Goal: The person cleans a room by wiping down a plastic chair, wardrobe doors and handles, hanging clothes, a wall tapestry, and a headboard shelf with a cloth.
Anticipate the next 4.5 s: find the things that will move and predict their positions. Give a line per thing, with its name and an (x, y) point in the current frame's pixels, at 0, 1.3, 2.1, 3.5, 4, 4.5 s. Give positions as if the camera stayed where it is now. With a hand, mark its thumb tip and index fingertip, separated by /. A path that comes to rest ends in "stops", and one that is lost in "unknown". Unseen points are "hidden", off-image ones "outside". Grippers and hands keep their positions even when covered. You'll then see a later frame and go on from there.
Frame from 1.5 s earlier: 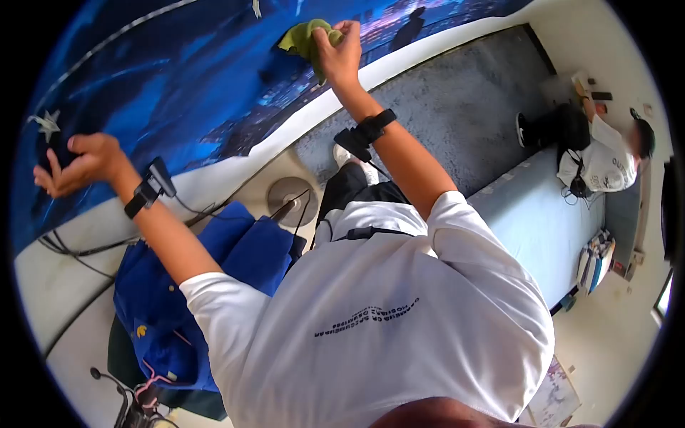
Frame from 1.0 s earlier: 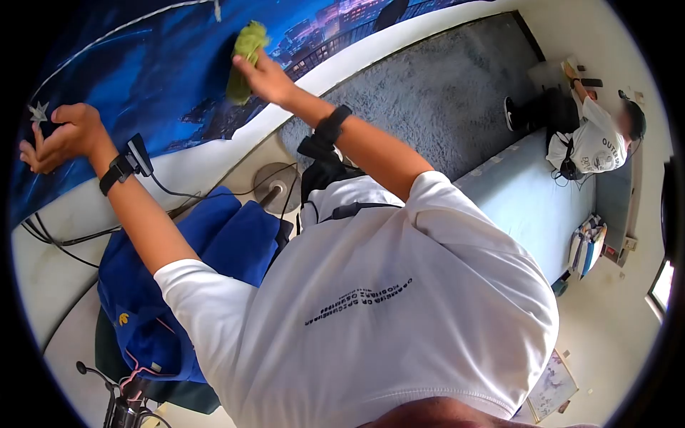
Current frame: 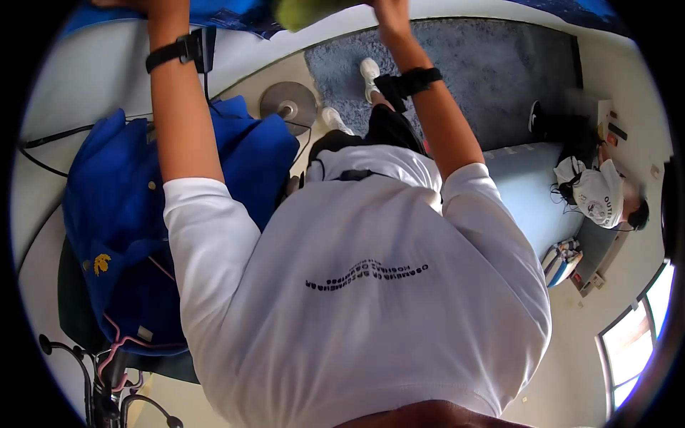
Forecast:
green cleaning cloth: (308, 11) outside outside outside (259, 45) (292, 156)
right hand: outside outside outside outside outside (323, 172)/(273, 146)

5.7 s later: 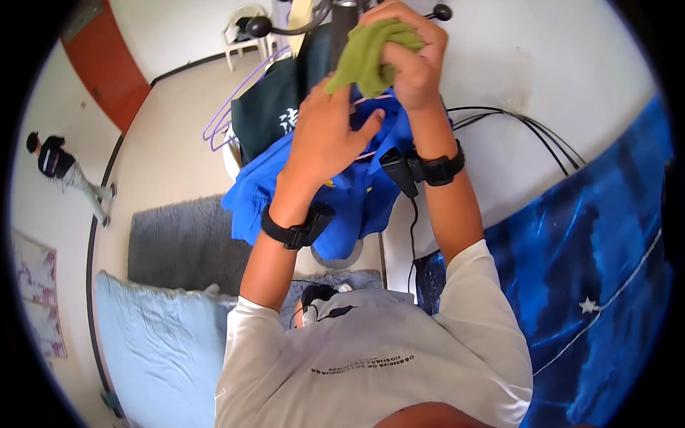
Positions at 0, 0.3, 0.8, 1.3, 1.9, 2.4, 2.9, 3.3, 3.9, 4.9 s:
green cleaning cloth: (369, 56) (425, 61) (397, 46) (451, 46) (447, 35) (448, 42) (389, 22) (391, 26) (442, 4) (404, 29)
left hand: (375, 113)/(358, 73) (371, 105)/(361, 82) (376, 107)/(360, 86) (376, 101)/(356, 88) (371, 105)/(349, 93) (364, 109)/(341, 94) (355, 114)/(330, 99) (348, 120)/(330, 105) (349, 116)/(333, 96) (348, 116)/(337, 98)
right hand: (383, 50)/(369, 37) (456, 48)/(405, 41) (403, 31)/(389, 11) (485, 20)/(475, 2) (439, 8)/(428, 7) (456, 20)/(451, 10) (405, 34)/(390, 10) (405, 39)/(392, 22) outside (416, 36)/(400, 10)

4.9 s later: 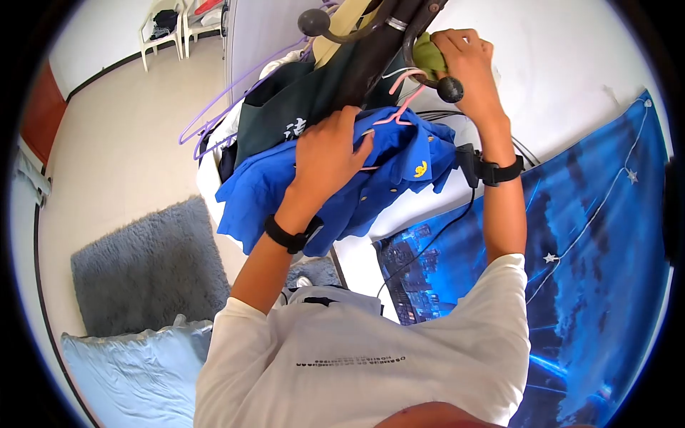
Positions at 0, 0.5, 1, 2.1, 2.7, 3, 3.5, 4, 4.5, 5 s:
green cleaning cloth: (429, 56) (446, 145) (331, 61) (339, 74) (300, 219) (218, 247) (193, 113) (182, 126) (269, 64) (217, 104)
left hand: (368, 134)/(356, 115) (364, 153)/(370, 114) (301, 27)/(311, 2) (311, 35)/(312, 9) (305, 227)/(300, 169) (208, 241)/(193, 194) (193, 106)/(183, 92) (185, 111)/(185, 103) (277, 63)/(278, 48) (211, 116)/(219, 97)
right hand: (437, 64)/(431, 38) (437, 142)/(454, 124) (349, 64)/(336, 29) (372, 73)/(372, 42) (300, 195)/(333, 182) (238, 243)/(228, 225) (222, 143)/(210, 110) (246, 126)/(234, 115) (261, 114)/(252, 102) (249, 112)/(251, 101)

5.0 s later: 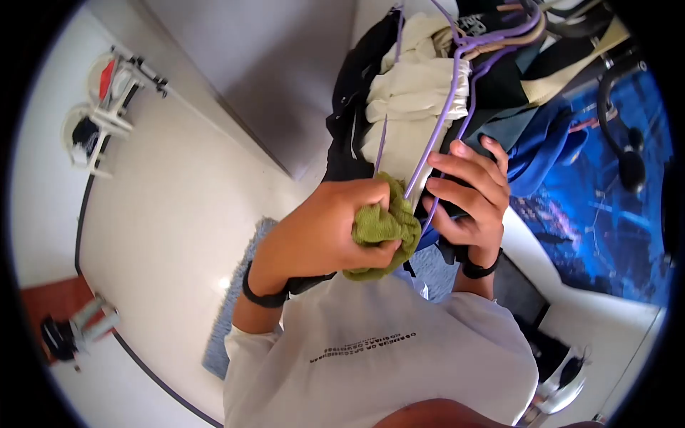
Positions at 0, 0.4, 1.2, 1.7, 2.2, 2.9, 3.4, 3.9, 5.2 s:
green cleaning cloth: (383, 227) (323, 230) (354, 193) (357, 174) (358, 228) (353, 243) (346, 191) (436, 195) (207, 145)
left hand: (393, 248)/(375, 216) (326, 260)/(312, 239) (349, 224)/(360, 208) (347, 176)/(370, 162) (341, 221)/(364, 222) (354, 236)/(369, 229) (334, 139)/(375, 145) (429, 199)/(450, 182) (201, 159)/(203, 138)
right hand: (432, 202)/(427, 188) (408, 209)/(403, 178) (342, 249)/(384, 196) (323, 215)/(367, 191) (151, 376)/(173, 391) outside (306, 305)/(342, 313) (344, 265)/(372, 257) (226, 190)/(244, 166)

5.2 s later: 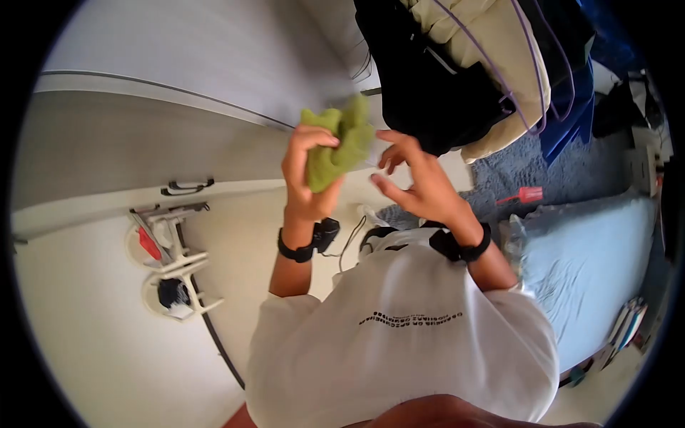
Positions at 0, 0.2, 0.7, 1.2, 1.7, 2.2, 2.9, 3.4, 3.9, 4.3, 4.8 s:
green cleaning cloth: (337, 144) (304, 156) (209, 75) (308, 88) (213, 90) (224, 107) (224, 126) (244, 120) (257, 123) (261, 104) (195, 120)
gray wardrobe door: (150, 144) (150, 144) (150, 144) (150, 144) (150, 144) (150, 144) (150, 144) (175, 123) (168, 142) (157, 160) (153, 150)
left hand: (341, 163)/(330, 140) (327, 185)/(323, 165) (125, 140)/(93, 139) (123, 143)/(89, 142) (139, 233)/(125, 210) (103, 371)/(96, 368) (147, 290)/(144, 273) (185, 186)/(177, 187) (176, 194)/(179, 198) (191, 225)/(190, 228) (203, 230)/(213, 233)
right hand: (381, 173)/(382, 137) (328, 171)/(311, 135) (195, 49)/(193, 9) (300, 61)/(298, 56) (211, 106)/(198, 51) (230, 109)/(213, 64) (234, 128)/(215, 59) (242, 139)/(241, 86) (261, 138)/(249, 105) (258, 146)/(242, 114) (187, 133)/(183, 64)

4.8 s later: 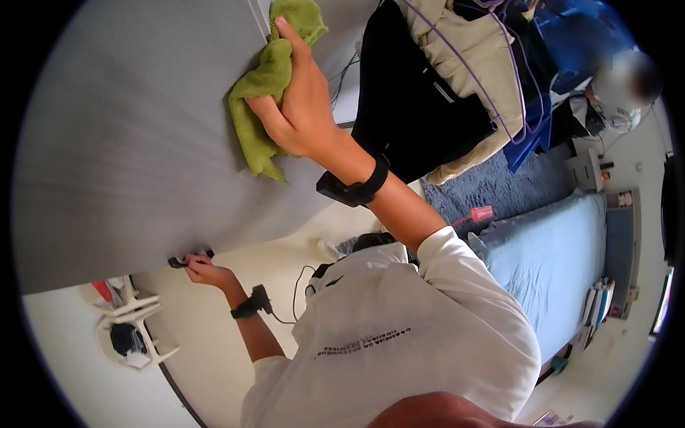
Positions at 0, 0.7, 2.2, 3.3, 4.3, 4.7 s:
green cleaning cloth: (268, 91) (304, 194) (247, 377) (220, 388) (267, 325) (246, 343)
gray wardrobe door: (144, 144) (173, 154) (271, 352) (248, 315) (280, 278) (269, 297)
left hand: (187, 254)/(199, 258) (201, 268)/(215, 255) outside unknown
right hand: (248, 104)/(279, 27) (304, 190)/(316, 180) (241, 366)/(250, 384) (216, 379)/(224, 418) (257, 316)/(275, 311) (242, 338)/(262, 336)

